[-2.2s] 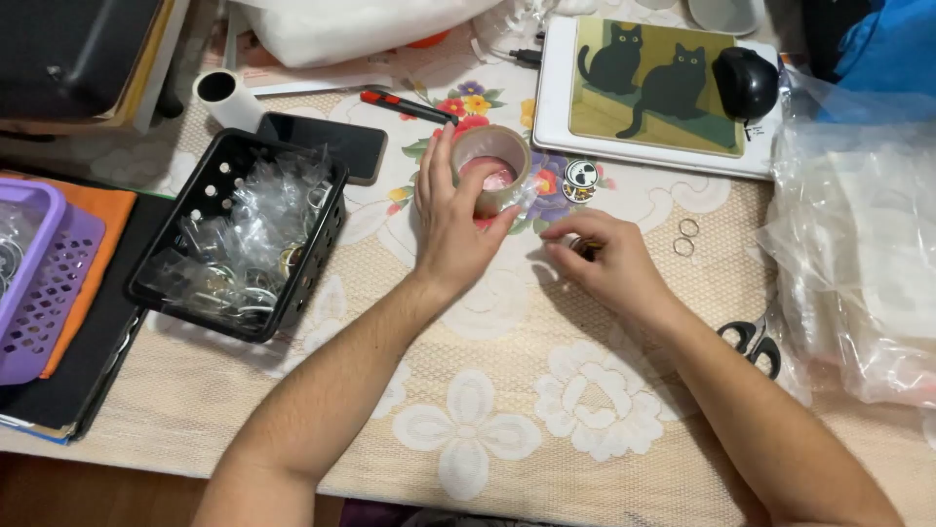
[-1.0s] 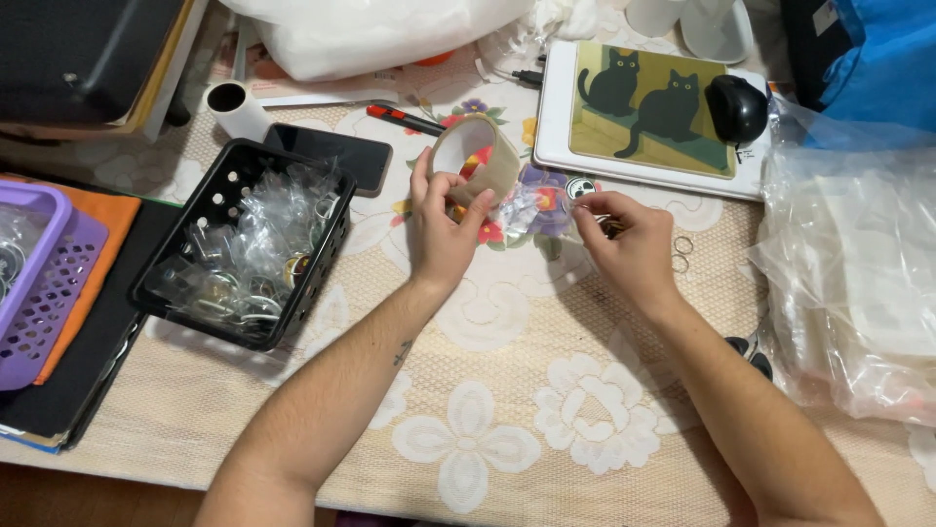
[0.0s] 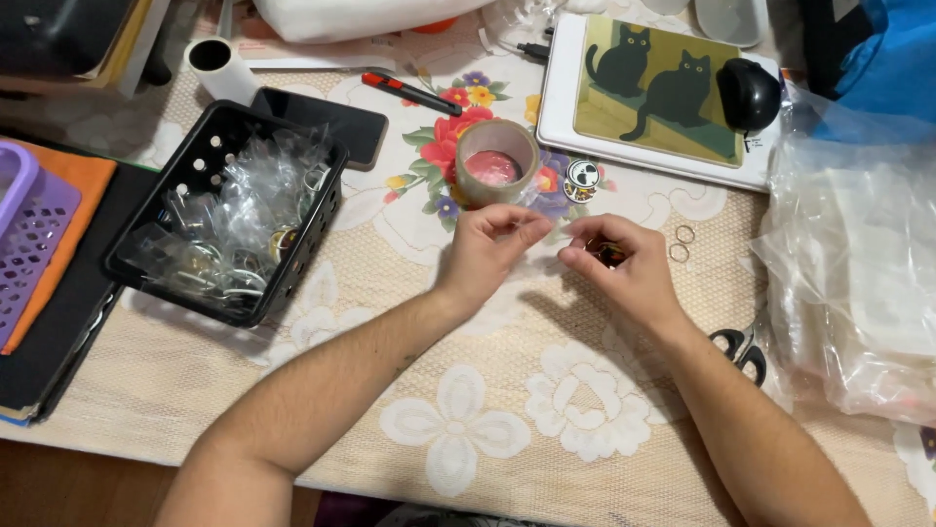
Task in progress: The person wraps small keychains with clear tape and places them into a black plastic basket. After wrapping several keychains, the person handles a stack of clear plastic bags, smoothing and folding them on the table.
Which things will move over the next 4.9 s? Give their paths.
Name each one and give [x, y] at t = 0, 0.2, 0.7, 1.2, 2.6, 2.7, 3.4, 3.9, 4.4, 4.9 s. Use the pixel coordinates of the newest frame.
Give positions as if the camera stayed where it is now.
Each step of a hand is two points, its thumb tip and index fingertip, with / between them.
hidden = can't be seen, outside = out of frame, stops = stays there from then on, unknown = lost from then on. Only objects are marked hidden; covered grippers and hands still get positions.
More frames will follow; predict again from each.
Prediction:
dark round keychain with orange print: [607, 252] [608, 251] [594, 239] [596, 255] [556, 269] [552, 271] [331, 180] hidden hidden hidden
small clear plastic bag: [544, 256] [553, 248] [563, 231] [559, 251] [555, 257] [552, 262] [332, 170] [289, 170] hidden hidden
left hand: [550, 226]/[547, 221] [555, 230]/[556, 217] [551, 230]/[552, 221] [560, 244]/[558, 234] [555, 233]/[577, 231] [560, 236]/[574, 230] [300, 187]/[324, 153] [279, 200]/[278, 188] [276, 181]/[307, 150] [567, 231]/[581, 208]
right hand: [559, 251]/[570, 231] [561, 240]/[565, 241] [584, 258]/[573, 219] [601, 258]/[594, 258] [567, 277]/[582, 228] [567, 264]/[569, 261] [343, 163]/[340, 163] [296, 167]/[293, 158] [535, 181]/[537, 142] [705, 229]/[709, 207]

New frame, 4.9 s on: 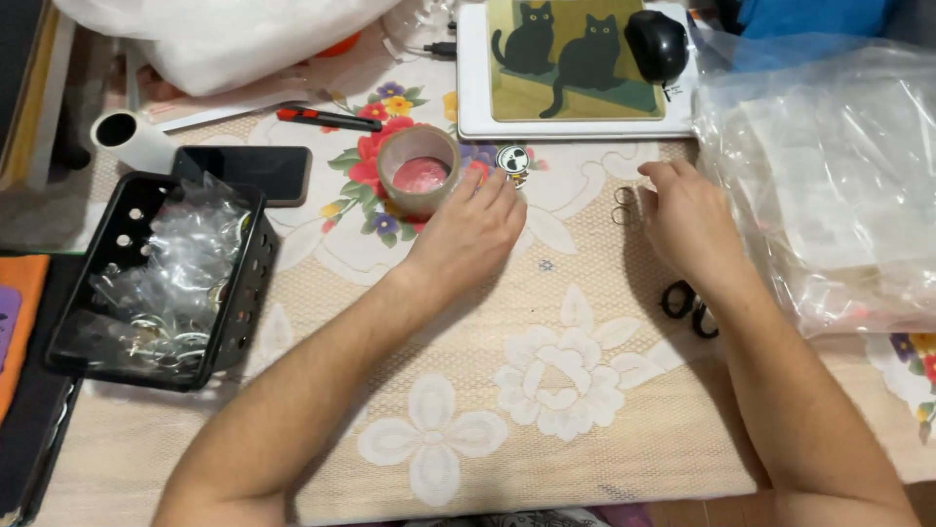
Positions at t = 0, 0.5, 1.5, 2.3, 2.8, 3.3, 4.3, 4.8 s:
round black-and-white skull keychain: [512, 158] [514, 155] [480, 244] [477, 252] [482, 252] [486, 258] [492, 275] [472, 267]
metal key ring: [624, 196] [623, 196] [503, 234] [497, 246] [500, 250] [503, 256] [500, 269] [488, 264]
left hand: [506, 223]/[515, 198] [519, 188]/[533, 185] [487, 249]/[483, 228] [491, 255]/[490, 250] [490, 257]/[494, 250] [488, 260]/[499, 253] [491, 281]/[481, 286] [486, 261]/[485, 264]
right hand: [643, 190]/[644, 167] [621, 201]/[636, 191] [507, 229]/[505, 222] [501, 248]/[499, 245] [507, 246]/[505, 240] [507, 251]/[511, 242] [509, 261]/[504, 263] [503, 258]/[494, 252]

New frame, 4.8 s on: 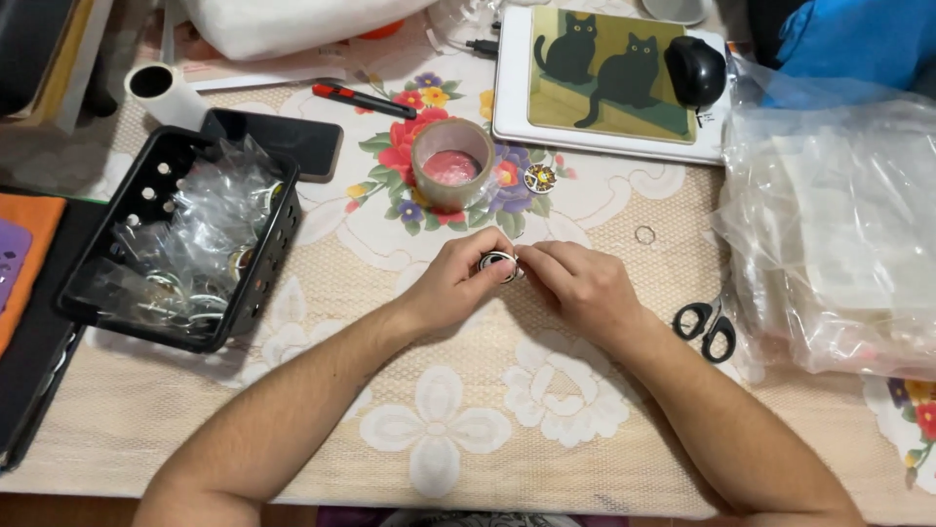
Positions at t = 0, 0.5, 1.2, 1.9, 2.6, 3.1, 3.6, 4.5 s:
roll of clear tape: [452, 161] [452, 161] [452, 161] [450, 166] [426, 145] [458, 166] stops
round black-and-white skull keychain: [499, 265] [501, 260] [523, 269] [554, 223] hidden hidden [555, 257] [586, 222]
small clear plastic bag: hidden hidden hidden hidden [473, 184] [538, 165] [502, 260] [517, 234]
left hand: [514, 261]/[511, 264] [521, 264]/[515, 256] [526, 281]/[522, 276] [456, 204]/[446, 190] [420, 178]/[411, 178] [463, 203]/[452, 188] [516, 266]/[525, 240] [502, 236]/[499, 228]
right hand: [529, 260]/[522, 253] [531, 255]/[523, 253] [534, 257]/[528, 251] [548, 199]/[530, 188] [482, 185]/[494, 182] [563, 191]/[566, 183] [530, 266]/[538, 259] [567, 188]/[540, 173]

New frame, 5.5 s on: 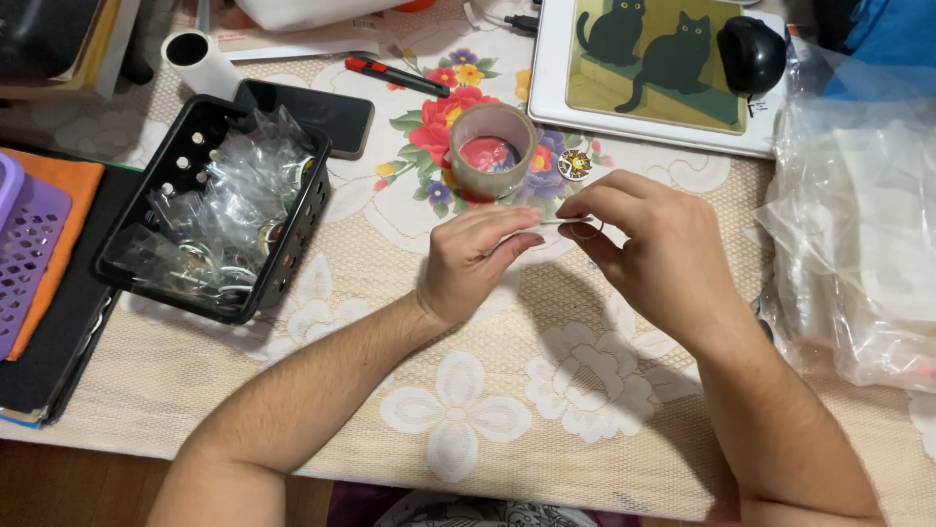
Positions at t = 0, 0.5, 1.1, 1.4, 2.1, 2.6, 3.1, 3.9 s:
round black-and-white skull keychain: [567, 222] [528, 261] [498, 290] [298, 151] [293, 163] [288, 178] [267, 212] hidden
metal key ring: [595, 228] [527, 258] hidden hidden hidden hidden hidden hidden
metal key ring: [684, 230] [684, 230] [684, 230] [684, 230] [684, 230] [684, 230] [657, 218] hidden
small clear plastic bag: [541, 234] [530, 249] [505, 277] [297, 143] [288, 149] [284, 164] [263, 193] hidden
left hand: [540, 239]/[537, 221] [532, 221]/[551, 214] [513, 296]/[527, 280] [313, 150]/[302, 151] [280, 167]/[278, 133] [287, 180]/[288, 160] [249, 194]/[256, 167] [445, 297]/[433, 300]
right hand: [569, 223]/[566, 217] [562, 235]/[566, 197] [535, 274]/[521, 242] [540, 278]/[524, 225] [705, 184]/[712, 166] [694, 227]/[702, 207] [654, 225]/[660, 210] [559, 176]/[585, 162]

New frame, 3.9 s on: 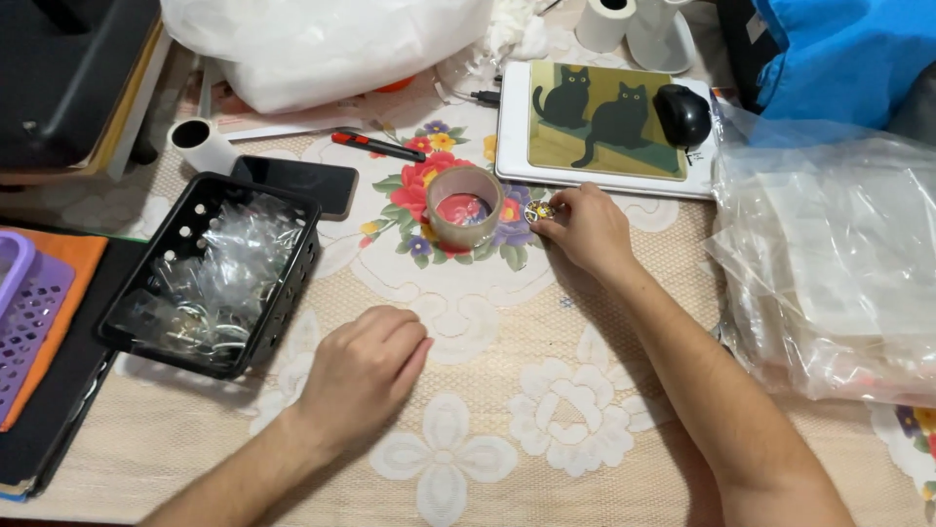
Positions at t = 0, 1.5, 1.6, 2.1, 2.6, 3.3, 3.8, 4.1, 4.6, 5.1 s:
round yellow-patterned keychain: [538, 212] [512, 255] [509, 256] [506, 255] [510, 261] [527, 256] [526, 255] [526, 259] stops
left hand: [429, 340]/[418, 344] [537, 253]/[536, 247] [539, 255]/[536, 246] [528, 260]/[534, 255] [540, 262]/[531, 255] [529, 253]/[545, 248] [530, 251]/[541, 243] [531, 257]/[539, 250] [534, 277]/[523, 274] [537, 269]/[540, 261]
right hand: [530, 224]/[553, 210] [540, 248]/[539, 240] [539, 249]/[537, 243] [541, 251]/[541, 241] [538, 252]/[535, 234] [545, 248]/[543, 243] [546, 249]/[545, 244] [548, 251]/[546, 248] [547, 254]/[540, 257] [545, 253]/[542, 256]

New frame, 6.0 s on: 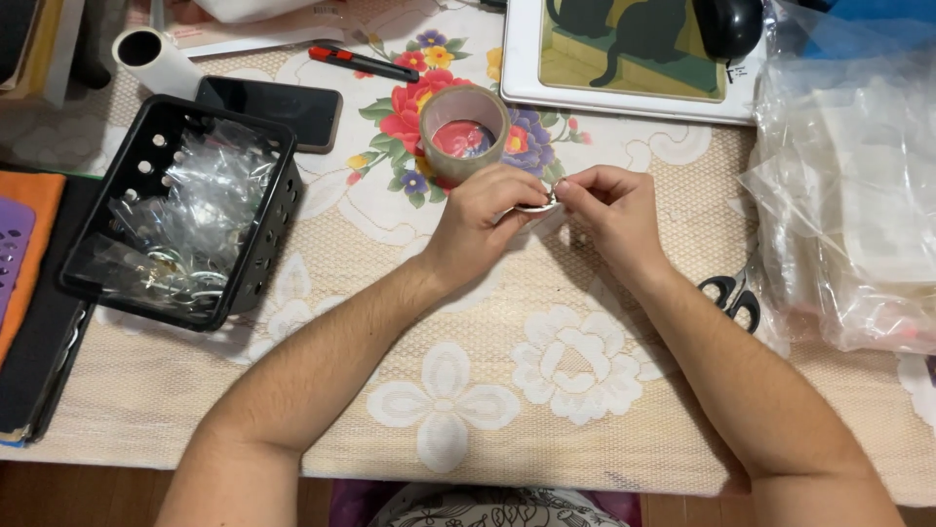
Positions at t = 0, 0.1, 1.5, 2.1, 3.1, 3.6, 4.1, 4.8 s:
round yellow-patterned keychain: [537, 205] [544, 201] [643, 155] [630, 198] [679, 127] [640, 207] [643, 189] [597, 161]
metal key ring: [553, 195] [559, 191] hidden hidden hidden [630, 222] [635, 201] [586, 150]
small clear plastic bag: hidden hidden [553, 148] [561, 191] [575, 174] [586, 182] [589, 202] [570, 172]
left hand: [548, 209]/[548, 203] [555, 216]/[553, 198] [499, 162]/[448, 106] [555, 192]/[574, 184] [559, 175]/[552, 162] [566, 196]/[559, 177] [575, 216]/[576, 198] [560, 182]/[571, 168]
right hand: [556, 185]/[557, 188] [566, 177]/[564, 179] [608, 163]/[610, 160] [576, 184]/[580, 179] [670, 132]/[639, 122] [627, 218]/[637, 188] [623, 198]/[642, 175] [608, 186]/[624, 132]

